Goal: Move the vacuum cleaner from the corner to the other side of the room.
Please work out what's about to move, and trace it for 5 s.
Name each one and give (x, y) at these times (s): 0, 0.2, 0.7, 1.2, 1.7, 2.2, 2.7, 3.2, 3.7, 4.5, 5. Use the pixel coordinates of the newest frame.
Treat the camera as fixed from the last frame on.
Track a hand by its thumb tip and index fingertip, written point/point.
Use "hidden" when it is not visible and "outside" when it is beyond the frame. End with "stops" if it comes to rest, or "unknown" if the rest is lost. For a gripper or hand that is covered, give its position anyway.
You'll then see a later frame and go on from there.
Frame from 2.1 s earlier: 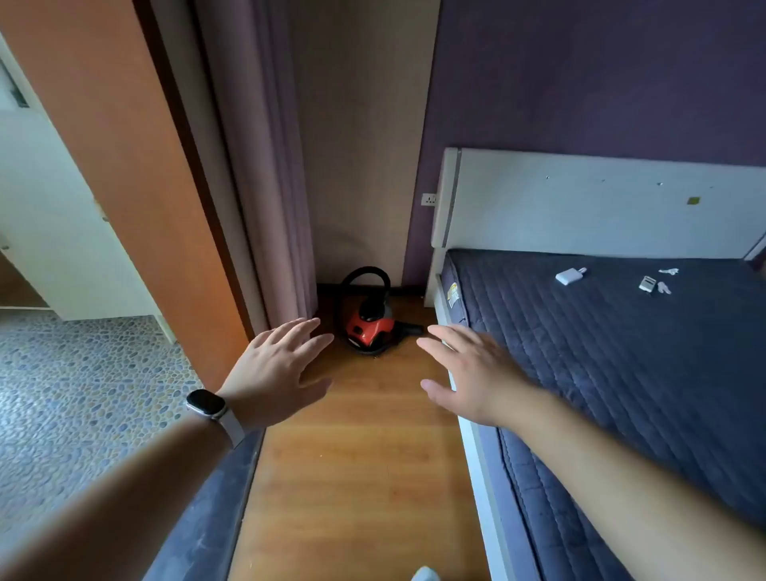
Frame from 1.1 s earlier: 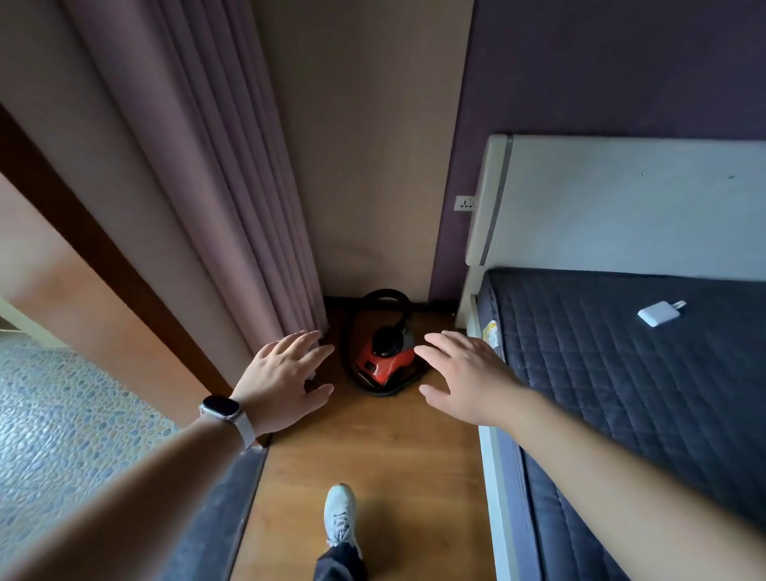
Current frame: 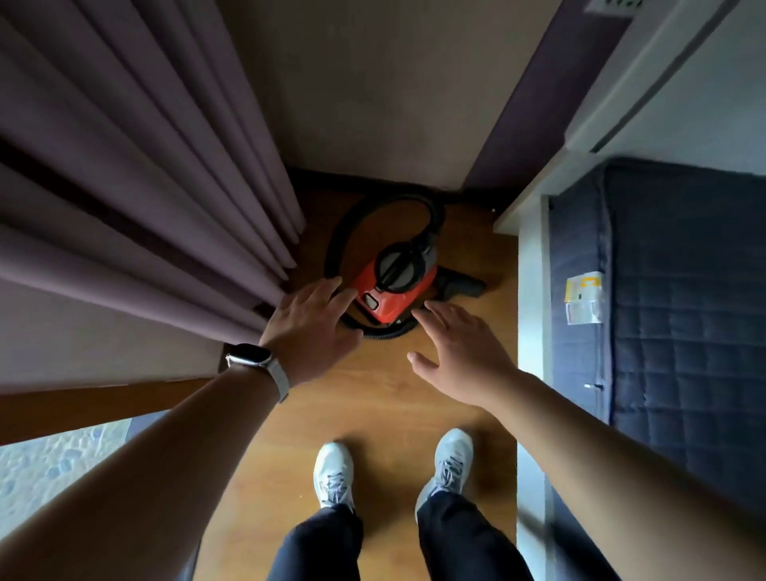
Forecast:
red and black vacuum cleaner: (396, 280) (396, 280) (396, 280) (396, 275) (399, 283) (399, 290) (394, 315) (410, 325) (488, 366) outside hidden
black power plug with cord: hidden hidden hidden hidden (398, 332) (398, 332) (395, 358) (387, 427) outside hidden hidden
left hand: (361, 328)/(353, 283) (360, 329)/(350, 300) (342, 315)/(327, 305) (361, 310)/(356, 312) (393, 291)/(388, 280) (407, 267)/(399, 270) (412, 286)/(397, 293) (459, 265)/(425, 259) unknown
right hand: (410, 352)/(416, 307) (392, 341)/(395, 307) (361, 335)/(363, 310) (365, 336)/(367, 318) (412, 303)/(417, 295) (426, 295)/(429, 285) (431, 291)/(438, 289) (528, 258)/(549, 251) unknown

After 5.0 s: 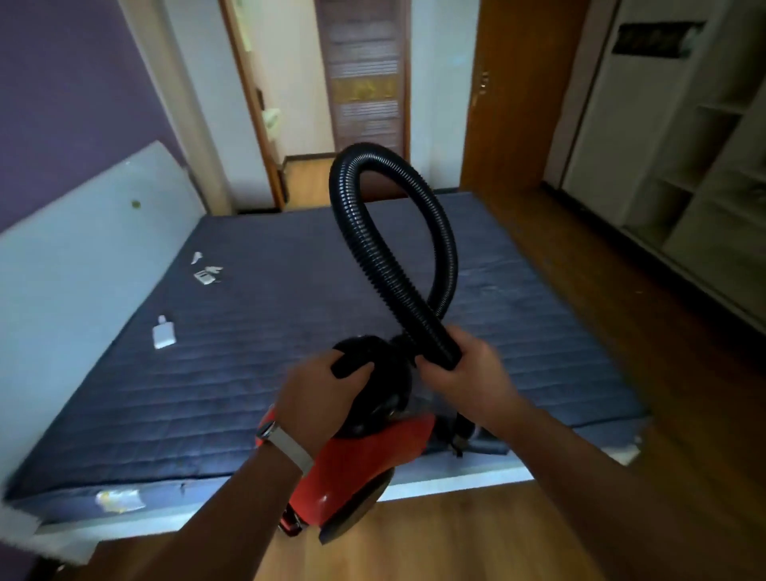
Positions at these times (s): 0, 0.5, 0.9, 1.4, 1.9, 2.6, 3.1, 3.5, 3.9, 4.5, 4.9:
red and black vacuum cleaner: (357, 437) (680, 400) outside outside outside outside outside (730, 147) (686, 130) (596, 123) (564, 117)
black power plug with cord: outside (645, 508) hidden hidden hidden hidden hidden hidden (681, 164) (613, 143) (579, 132)
left hand: (368, 363)/(355, 379) (683, 338)/(654, 352) outside outside outside outside outside/(763, 142) (724, 134)/(712, 138) (675, 119)/(666, 121) (591, 113)/(584, 116) (558, 109)/(554, 111)
right hand: (415, 361)/(421, 348) (753, 352)/outside outside outside outside outside outside (750, 118)/(752, 119) (696, 109)/(699, 108) (605, 105)/(606, 106) (570, 102)/(573, 103)

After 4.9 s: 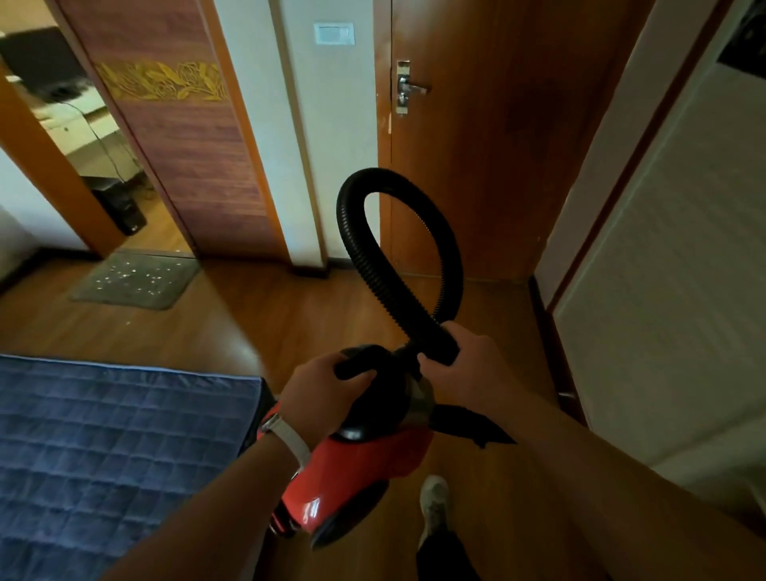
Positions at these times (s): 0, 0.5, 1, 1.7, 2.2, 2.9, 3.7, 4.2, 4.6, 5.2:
red and black vacuum cleaner: (359, 441) (365, 274) (309, 215) (202, 168) (128, 155) outside outside outside outside outside
black power plug with cord: (392, 566) (376, 322) hidden hidden hidden hidden outside hidden hidden hidden
left hand: (371, 368)/(361, 361) (357, 235)/(347, 239) (302, 189)/(296, 194) (191, 145)/(185, 151) (109, 137)/(103, 143) outside outside outside outside outside
right hand: (420, 358)/(437, 358) (389, 220)/(399, 217) (319, 174)/(324, 167) (216, 135)/(216, 130) (135, 127)/(139, 126) (7, 130)/(9, 128) outside outside outside outside

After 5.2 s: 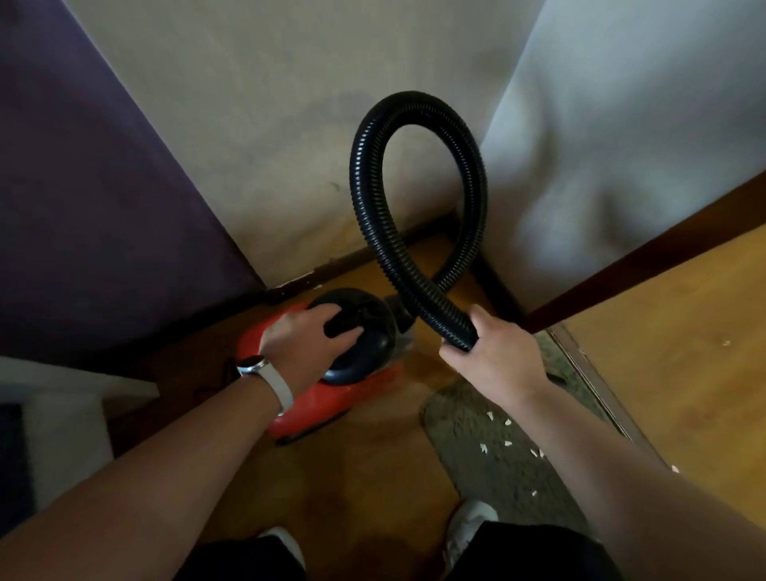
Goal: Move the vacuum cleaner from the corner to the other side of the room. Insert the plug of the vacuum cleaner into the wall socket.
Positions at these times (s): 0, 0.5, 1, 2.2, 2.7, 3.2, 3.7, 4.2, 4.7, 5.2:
red and black vacuum cleaner: (333, 369) (359, 353) (360, 351) (340, 359) (345, 352) (352, 363) (366, 362) (368, 364) (374, 357) (371, 355)
black power plug with cord: hidden hidden hidden hidden hidden (265, 385) (261, 383) (257, 381) (285, 369) (269, 398)
left hand: (361, 324)/(347, 315) (380, 320)/(370, 316) (380, 322)/(373, 316) (296, 405)/(294, 392) (287, 377)/(281, 387) (273, 361)/(273, 368) (281, 393)/(269, 403) (242, 312)/(251, 325) (276, 398)/(272, 406) (311, 363)/(305, 359)
right hand: (439, 342)/(458, 329) (416, 323)/(429, 311) (395, 324)/(413, 321) (313, 365)/(300, 351) (330, 346)/(336, 323) (342, 355)/(358, 342) (358, 352)/(375, 337) (363, 358)/(380, 340) (366, 349)/(384, 334) (363, 350)/(383, 334)

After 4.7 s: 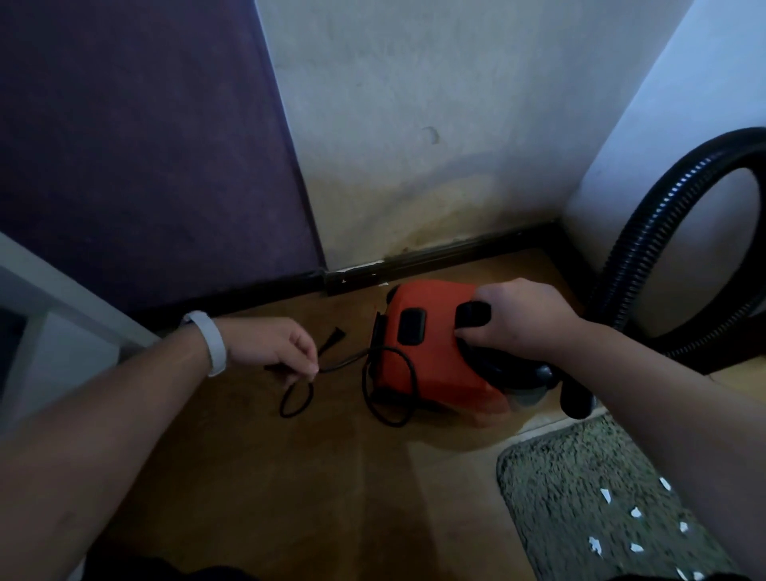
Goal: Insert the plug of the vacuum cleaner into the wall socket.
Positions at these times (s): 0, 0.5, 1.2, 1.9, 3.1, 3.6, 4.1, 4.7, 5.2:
red and black vacuum cleaner: (455, 351) (452, 343) (454, 341) (444, 323) (455, 337) stops
black power plug with cord: (336, 335) (308, 374) (272, 424) (334, 333) (321, 292) (316, 296) (332, 302) (353, 290) (388, 134)
left hand: (317, 373)/(310, 382) (371, 335)/(361, 344) (323, 290)/(334, 299) (330, 353)/(323, 366) (346, 363)/(348, 375) (315, 329)/(310, 325) (280, 331)/(283, 343) (336, 303)/(335, 325) (367, 287)/(352, 317)
right hand: (451, 327)/(479, 314) (450, 322)/(480, 309) (454, 319)/(478, 306) (446, 301)/(472, 293) (448, 316)/(465, 302) (388, 318)/(388, 296) (353, 321)/(356, 297) (358, 293)/(347, 290) (392, 178)/(389, 182)

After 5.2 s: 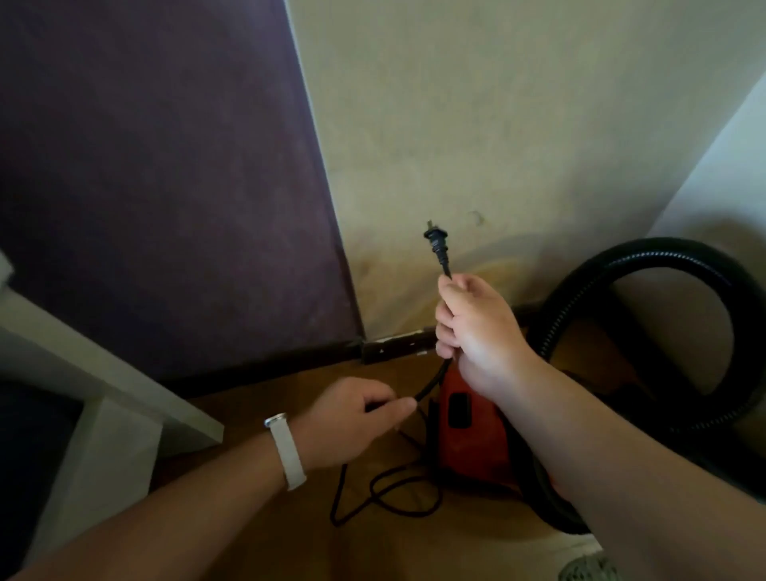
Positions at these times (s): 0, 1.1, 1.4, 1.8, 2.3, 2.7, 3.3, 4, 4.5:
black power plug with cord: (437, 240) outside outside outside outside outside outside outside hidden
left hand: (415, 399)/(398, 428) (64, 96)/(38, 123) (24, 94)/outside (107, 154)/(80, 173) (121, 151)/(74, 166) (115, 153)/(59, 164) (110, 129)/(61, 145) (260, 198)/(200, 136) (516, 322)/(510, 283)
right hand: (441, 282)/(439, 288) outside outside outside outside outside outside (272, 123)/(301, 107) (611, 337)/(620, 295)

